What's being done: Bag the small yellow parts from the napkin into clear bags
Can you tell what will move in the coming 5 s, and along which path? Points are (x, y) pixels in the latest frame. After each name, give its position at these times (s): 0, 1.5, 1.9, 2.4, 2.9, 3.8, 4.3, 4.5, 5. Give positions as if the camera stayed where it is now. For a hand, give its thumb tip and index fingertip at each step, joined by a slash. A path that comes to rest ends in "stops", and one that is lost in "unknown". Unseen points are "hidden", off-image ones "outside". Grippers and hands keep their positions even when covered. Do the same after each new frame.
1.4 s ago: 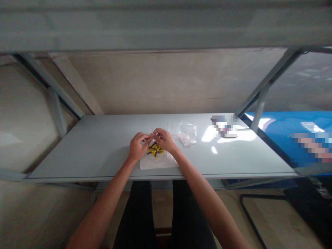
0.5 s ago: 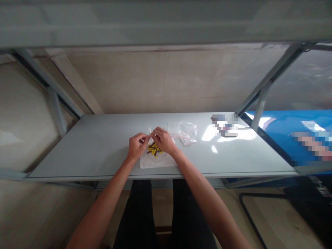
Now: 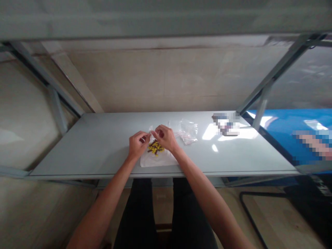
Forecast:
small clear zip bag: (151, 133) (149, 135) (150, 134) (152, 135) (155, 136) (152, 132) (184, 127) hidden hidden
left hand: (149, 135)/(149, 138) (149, 133)/(147, 128) (147, 132)/(146, 129) (149, 133)/(148, 135) (152, 137)/(151, 139) (152, 137)/(150, 136) (147, 133)/(147, 135) stops
right hand: (154, 132)/(156, 136) (153, 133)/(153, 135) (156, 135)/(156, 139) (157, 134)/(156, 136) (159, 134)/(157, 136) (159, 134)/(157, 137) (178, 125)/(183, 117) (169, 129)/(170, 120) (182, 140)/(182, 132)

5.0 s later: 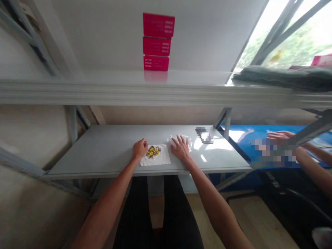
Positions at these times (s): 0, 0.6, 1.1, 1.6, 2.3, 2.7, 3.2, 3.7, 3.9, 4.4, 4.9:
small clear zip bag: hidden (177, 143) (145, 143) (150, 140) (149, 158) (147, 157) (143, 156) (147, 160) stops
left hand: (146, 143)/(147, 144) (147, 150)/(149, 149) (148, 146)/(144, 140) (150, 139)/(148, 136) (147, 153)/(144, 147) (149, 156)/(148, 151) (142, 149)/(143, 152) (150, 155)/(149, 153) (149, 153)/(148, 153) (144, 150)/(144, 153) (149, 154)/(148, 153)
right hand: (173, 146)/(173, 140) (184, 139)/(180, 136) (149, 145)/(148, 138) (154, 138)/(152, 134) (154, 151)/(151, 151) (150, 155)/(148, 154) (156, 155)/(152, 155) (154, 153)/(152, 152) (153, 153)/(150, 150) (151, 155)/(150, 155) (151, 155)/(148, 154)

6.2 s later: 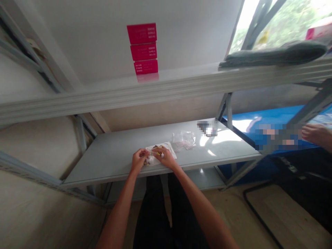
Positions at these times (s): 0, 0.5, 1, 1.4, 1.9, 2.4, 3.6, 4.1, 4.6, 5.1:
small clear zip bag: (148, 159) (149, 159) (149, 162) (150, 162) (150, 162) (149, 163) (130, 151) stops
small clear zip bag: hidden hidden hidden hidden hidden hidden hidden (182, 140) (152, 146) (135, 153)
left hand: (150, 152)/(148, 153) (150, 153)/(149, 153) (150, 154)/(150, 154) (150, 154)/(150, 155) (151, 154)/(150, 155) (151, 155)/(150, 156) (131, 149)/(129, 146) (146, 154)/(147, 155) (146, 153)/(146, 147) (140, 152)/(137, 150)
right hand: (154, 154)/(152, 152) (154, 152)/(152, 151) (151, 153)/(151, 156) (151, 153)/(151, 156) (151, 154)/(151, 157) (151, 155)/(151, 159) (182, 145)/(180, 141) (185, 139)/(183, 140) (159, 143)/(157, 143) (181, 138)/(182, 135)

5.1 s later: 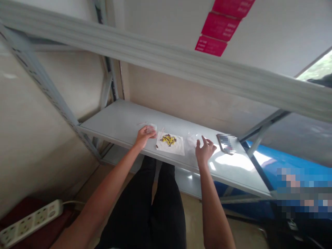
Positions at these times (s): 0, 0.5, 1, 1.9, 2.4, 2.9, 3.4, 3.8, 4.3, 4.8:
small clear zip bag: (150, 130) (153, 132) (153, 133) (159, 139) (160, 140) (156, 137) (156, 136) (157, 138) (156, 137) (154, 136)
left hand: (156, 132)/(153, 129) (158, 134)/(155, 126) (155, 130)/(155, 129) (159, 135)/(160, 132) (161, 136)/(161, 133) (158, 131)/(157, 132) (160, 134)/(158, 133) (160, 134)/(159, 132) (159, 133)/(157, 133) (156, 129)/(155, 133)
right hand: (200, 139)/(202, 137) (165, 137)/(164, 134) (157, 143)/(158, 143) (164, 138)/(163, 139) (163, 138)/(162, 139) (170, 139)/(167, 136) (167, 137)/(164, 136) (162, 138)/(161, 133) (173, 140)/(169, 137) (167, 141)/(165, 139)

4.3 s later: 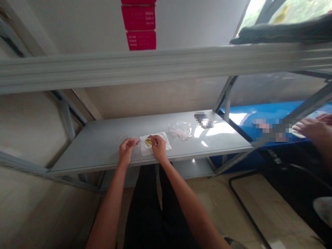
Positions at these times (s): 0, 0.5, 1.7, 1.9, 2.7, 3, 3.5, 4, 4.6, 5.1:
left hand: (136, 141)/(136, 141) (132, 139)/(134, 143) (141, 143)/(140, 140) (143, 145)/(141, 141) (139, 142)/(138, 139) (142, 144)/(141, 141) (137, 140)/(136, 142) (141, 143)/(141, 143) (137, 140)/(138, 143) (140, 142)/(140, 143)
right hand: (154, 141)/(150, 140) (149, 143)/(147, 143) (146, 141)/(144, 142) (145, 142)/(143, 143) (149, 143)/(147, 144) (148, 140)/(146, 142) (149, 143)/(146, 142) (148, 140)/(146, 140) (147, 145)/(144, 142) (147, 141)/(145, 141)

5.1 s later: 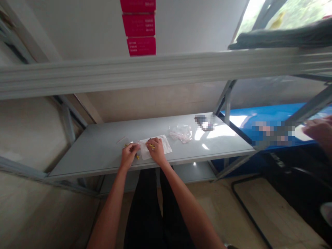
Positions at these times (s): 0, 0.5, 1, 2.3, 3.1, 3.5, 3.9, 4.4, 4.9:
small clear zip bag: (138, 152) (138, 152) (142, 157) (142, 155) (142, 156) (142, 155) (145, 152) (139, 153) (129, 138)
left hand: (140, 145)/(140, 147) (140, 146)/(139, 146) (142, 148)/(140, 148) (140, 146)/(140, 148) (141, 148)/(142, 148) (140, 147)/(143, 147) (136, 143)/(136, 143) (134, 144)/(134, 144) (132, 143)/(132, 138)
right hand: (147, 144)/(146, 145) (145, 146)/(144, 147) (143, 148)/(144, 150) (145, 147)/(145, 149) (145, 148)/(144, 151) stops

